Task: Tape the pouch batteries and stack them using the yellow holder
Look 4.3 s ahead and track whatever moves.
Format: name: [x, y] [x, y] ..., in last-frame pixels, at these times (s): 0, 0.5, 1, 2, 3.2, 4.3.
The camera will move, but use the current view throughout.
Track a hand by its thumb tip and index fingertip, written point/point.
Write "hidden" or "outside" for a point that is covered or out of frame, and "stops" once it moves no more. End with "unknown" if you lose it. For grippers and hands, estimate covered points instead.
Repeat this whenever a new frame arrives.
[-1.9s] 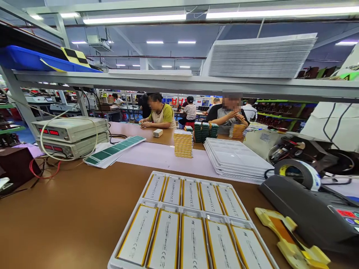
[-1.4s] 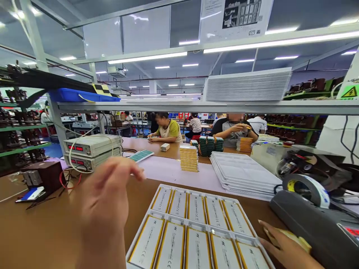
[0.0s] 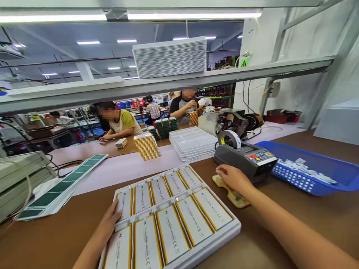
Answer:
white tray of pouch batteries: [164, 205] [165, 206] [165, 206] [165, 206] hidden [177, 213]
yellow battery holder: [231, 191] [227, 188] [227, 188] [165, 201] [87, 231] [115, 216]
left hand: [118, 206]/[117, 198] [121, 205]/[118, 197] [121, 207]/[118, 198] [116, 212]/[119, 205] [92, 213]/[103, 207] [116, 205]/[124, 202]
right hand: [217, 171]/[216, 172] [216, 186]/[215, 180] [219, 185]/[220, 177] [163, 197]/[159, 185] unknown

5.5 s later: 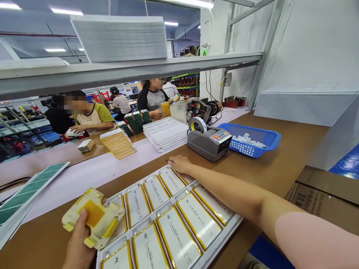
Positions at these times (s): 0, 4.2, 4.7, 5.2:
yellow battery holder: [94, 217] [72, 235] [77, 233] [77, 238]
double-sided tape strip: hidden hidden [227, 142] [216, 146]
small black blade tool: hidden hidden [228, 136] [234, 144]
left hand: [91, 212]/[95, 200] [78, 233]/[52, 235] [78, 227]/[62, 231] [76, 228]/[59, 233]
right hand: [169, 161]/[171, 164] [217, 160]/[210, 157] [231, 140]/[225, 135] [216, 151]/[221, 153]

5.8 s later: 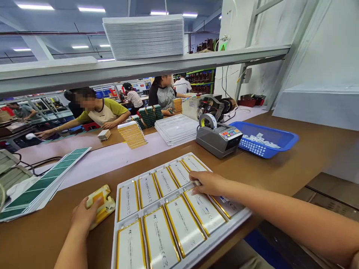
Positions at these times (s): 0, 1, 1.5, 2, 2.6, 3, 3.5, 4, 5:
double-sided tape strip: [201, 200] [203, 210] stops
double-sided tape strip: hidden [236, 145] [182, 220] [181, 225] stops
double-sided tape strip: hidden hidden hidden hidden [237, 144] [207, 146] [160, 233] [160, 240] [160, 240]
small black blade tool: [195, 182] [185, 199] [178, 209] [215, 168] [244, 135] [227, 148] [156, 220] [180, 194] [224, 146]
right hand: [195, 193]/[190, 182] [236, 141]/[240, 147] [184, 235]/[179, 215] [220, 141]/[216, 142] [237, 136]/[237, 137] [209, 150]/[214, 152] [159, 254]/[158, 221] [234, 138]/[228, 134] [208, 148]/[214, 150]

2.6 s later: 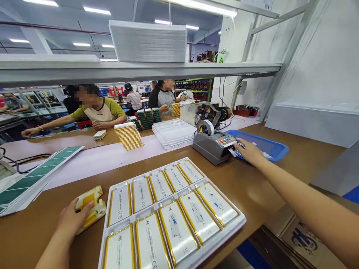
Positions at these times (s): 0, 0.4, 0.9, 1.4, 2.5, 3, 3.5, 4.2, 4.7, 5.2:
yellow battery holder: [90, 206] [91, 208] [91, 210] [92, 205] [91, 210] [95, 212] [94, 213] [94, 208] [94, 207] hidden
double-sided tape strip: [234, 152] [205, 152] [153, 239] [152, 246] stops
double-sided tape strip: hidden hidden hidden hidden [203, 154] outside [123, 261] stops
small black blade tool: [241, 143] [224, 155] [149, 226] [175, 199] [222, 153] [113, 259] [134, 221] [205, 185] [205, 181] [212, 178]
right hand: [234, 144]/[234, 145] [207, 156]/[211, 158] [149, 263]/[151, 227] [231, 146]/[226, 142] [206, 154]/[211, 157] outside/[119, 262] [129, 239]/[125, 228] [198, 189]/[198, 190] [203, 183]/[207, 188] [209, 188]/[210, 187]

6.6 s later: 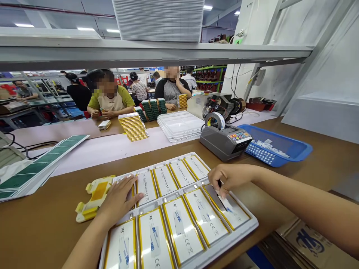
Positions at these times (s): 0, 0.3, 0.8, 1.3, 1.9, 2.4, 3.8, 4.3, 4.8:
small black blade tool: [219, 183] [200, 186] [202, 189] [181, 190] [179, 197] [179, 203] [160, 214] [135, 219] [130, 226]
left hand: [141, 193]/[136, 178] [140, 194]/[136, 178] [140, 194]/[136, 179] [139, 195]/[136, 180] [140, 195]/[136, 180] [140, 197]/[136, 181] [140, 200]/[136, 184] [136, 201]/[137, 185] [134, 202]/[135, 186]
right hand: [218, 201]/[217, 195] [198, 202]/[198, 197] [200, 209]/[201, 203] [180, 210]/[182, 202] [176, 218]/[177, 210] [178, 226]/[179, 217] [157, 238]/[158, 230] [128, 245]/[131, 237] [123, 252]/[126, 243]

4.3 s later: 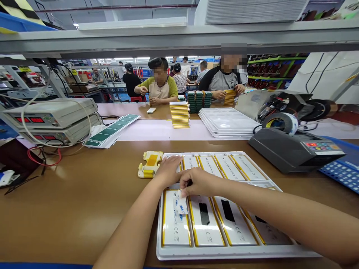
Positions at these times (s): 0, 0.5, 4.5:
yellow battery holder: [150, 164] [150, 164] [187, 151]
small black blade tool: [189, 183] [183, 187] [280, 184]
left hand: [184, 171]/[184, 159] [182, 171]/[182, 160] [190, 144]/[196, 142]
right hand: [183, 199]/[185, 195] [177, 203]/[180, 197] [278, 182]/[267, 185]

